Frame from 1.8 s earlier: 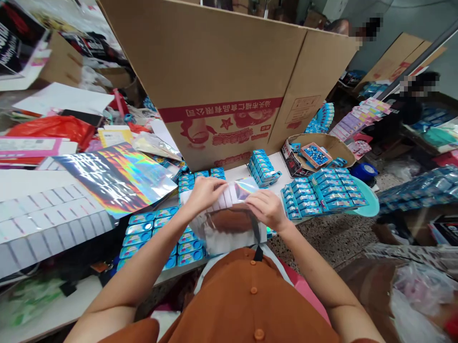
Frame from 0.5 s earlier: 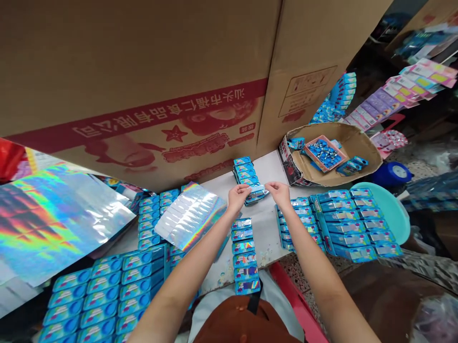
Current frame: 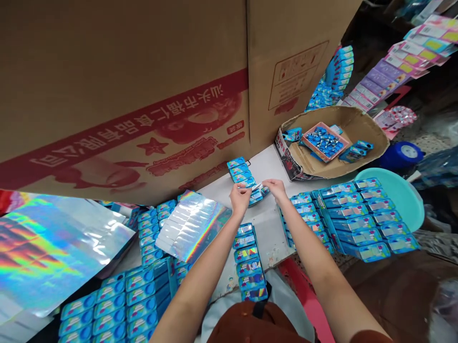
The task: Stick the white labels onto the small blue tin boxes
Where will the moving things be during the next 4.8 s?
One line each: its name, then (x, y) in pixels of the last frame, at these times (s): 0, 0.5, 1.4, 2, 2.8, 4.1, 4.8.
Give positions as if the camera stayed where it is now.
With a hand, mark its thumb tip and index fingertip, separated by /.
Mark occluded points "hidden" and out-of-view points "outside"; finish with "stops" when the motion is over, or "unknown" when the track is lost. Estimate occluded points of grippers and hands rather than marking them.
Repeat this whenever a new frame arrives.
holographic label backing sheet: (193, 227) (193, 227) (193, 227) (193, 227) (193, 227) (205, 231) outside
left hand: (250, 188)/(244, 188) (249, 189)/(243, 186) (248, 192)/(245, 185) (250, 190)/(245, 184) (235, 192)/(228, 194) (190, 214)/(168, 212) outside
right hand: (262, 183)/(262, 184) (259, 185)/(260, 185) (256, 186)/(259, 185) (253, 182)/(254, 185) (259, 180)/(258, 185) (287, 289)/(281, 278) outside

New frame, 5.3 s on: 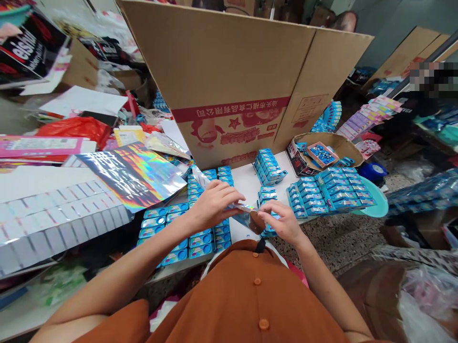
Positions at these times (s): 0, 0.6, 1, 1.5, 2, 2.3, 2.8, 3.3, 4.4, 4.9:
holographic label backing sheet: (233, 205) (232, 215) (233, 217) (233, 219) (235, 222) (234, 223) (234, 222) (234, 222) (226, 207) (243, 181)
small silvery-white label: hidden hidden hidden hidden hidden hidden (253, 216) (251, 215) (278, 195) (279, 164)
left hand: (242, 209)/(243, 201) (248, 218)/(247, 218) (249, 216)/(248, 216) (250, 218)/(248, 218) (251, 220)/(248, 221) (250, 220)/(247, 222) (247, 218)/(245, 221) (244, 216)/(242, 218) (231, 166)/(230, 168) (268, 161)/(271, 166)
right hand: (261, 214)/(260, 218) (259, 224)/(255, 212) (258, 221)/(252, 215) (261, 222)/(255, 218) (259, 225)/(255, 215) (258, 227)/(250, 221) (255, 227)/(251, 222) (255, 222)/(250, 220) (292, 192)/(292, 191) (290, 159)/(290, 157)

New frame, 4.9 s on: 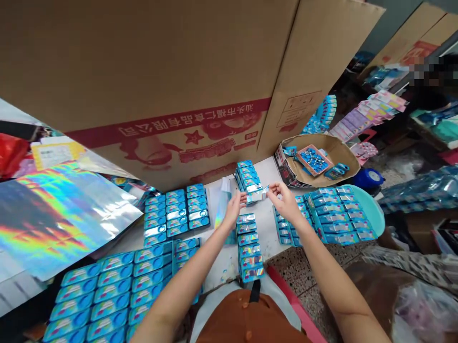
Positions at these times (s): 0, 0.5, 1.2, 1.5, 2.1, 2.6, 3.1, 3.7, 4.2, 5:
holographic label backing sheet: (221, 206) (221, 206) (221, 206) (221, 206) (221, 206) (221, 206) (221, 206) (220, 207) (206, 211) (175, 291)
small silvery-white label: (256, 194) (263, 177) (257, 180) (255, 181) (255, 184) (253, 186) (251, 188) (251, 188) hidden hidden
left hand: (241, 192)/(248, 195) (260, 176)/(256, 178) (253, 179)/(252, 180) (252, 179)/(252, 180) (252, 181)/(250, 178) (248, 182)/(243, 179) (231, 197)/(227, 197) (228, 198)/(225, 198) (218, 239)/(217, 233) (91, 322)/(96, 296)
right hand: (269, 193)/(269, 189) (270, 175)/(271, 173) (262, 177)/(264, 175) (261, 178)/(262, 176) (258, 180)/(260, 183) (259, 179)/(258, 182) (261, 185)/(256, 181) (277, 192)/(272, 189) (219, 236)/(225, 203) (206, 299)/(208, 282)

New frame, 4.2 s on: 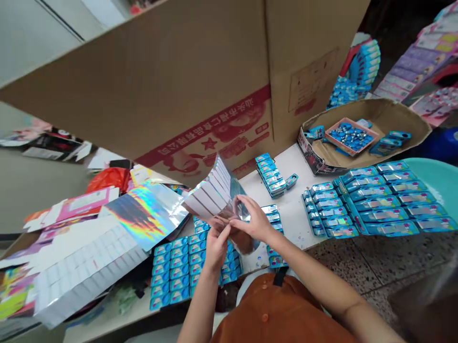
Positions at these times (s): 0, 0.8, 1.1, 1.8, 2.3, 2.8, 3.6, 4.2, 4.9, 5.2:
holographic label backing sheet: (224, 204) (201, 266) (214, 282) (214, 293) (206, 311) (196, 314) (185, 316) (177, 318) (182, 327) (188, 316)
left hand: (230, 225)/(231, 221) (156, 273)/(158, 259) (176, 306)/(156, 296) (203, 302)/(207, 295) (193, 317)/(202, 309) (185, 330)/(191, 303) outside outside/(186, 342) (178, 335)/(196, 323) (184, 313)/(205, 305)
right hand: (230, 224)/(235, 196) (206, 267)/(215, 257) (204, 293)/(209, 284) (218, 292)/(224, 265) (208, 310)/(204, 294) (196, 331)/(207, 297) outside outside (203, 336)/(181, 333) (204, 326)/(188, 327)

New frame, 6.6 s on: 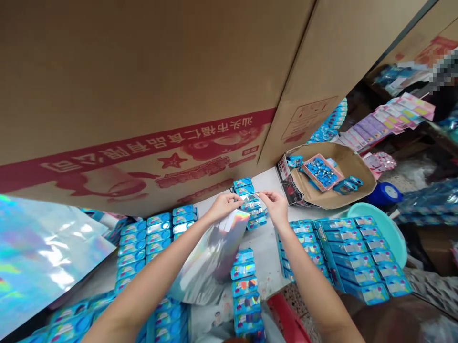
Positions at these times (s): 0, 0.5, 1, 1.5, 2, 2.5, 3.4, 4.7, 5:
holographic label backing sheet: (211, 257) (214, 252) (221, 250) (219, 250) (218, 253) (218, 254) (219, 211) outside outside
left hand: (245, 201)/(242, 204) (251, 200)/(247, 200) (251, 198)/(246, 203) (249, 196)/(246, 202) (248, 197)/(247, 201) (246, 198)/(244, 201) (244, 199)/(238, 198) outside outside
right hand: (260, 194)/(260, 194) (261, 193)/(261, 194) (262, 194)/(262, 194) (260, 194)/(261, 193) (259, 195)/(259, 194) (255, 196)/(256, 196) (253, 193)/(255, 201) outside outside

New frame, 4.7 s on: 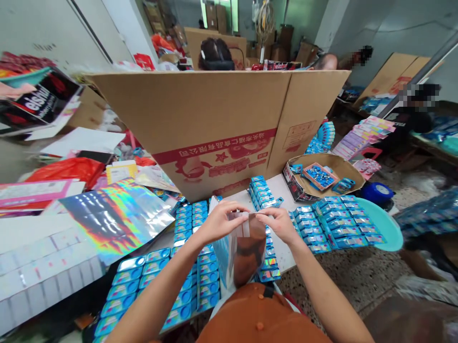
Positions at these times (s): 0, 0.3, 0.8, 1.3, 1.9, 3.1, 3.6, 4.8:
holographic label backing sheet: (238, 246) (233, 253) (227, 248) (221, 269) (231, 263) (207, 305) (221, 300) (205, 308)
left hand: (248, 217)/(250, 214) (247, 219)/(247, 222) (250, 221)/(252, 222) (246, 217)/(247, 225) (247, 232)/(249, 224) (230, 259)/(235, 260) (221, 265)/(230, 260) (218, 278)/(224, 268)
right hand: (257, 216)/(255, 217) (255, 218)/(253, 215) (259, 221)/(250, 217) (258, 225)/(250, 217) (253, 229)/(250, 229) (241, 262)/(229, 256) (239, 273)/(247, 279) (231, 276)/(223, 275)

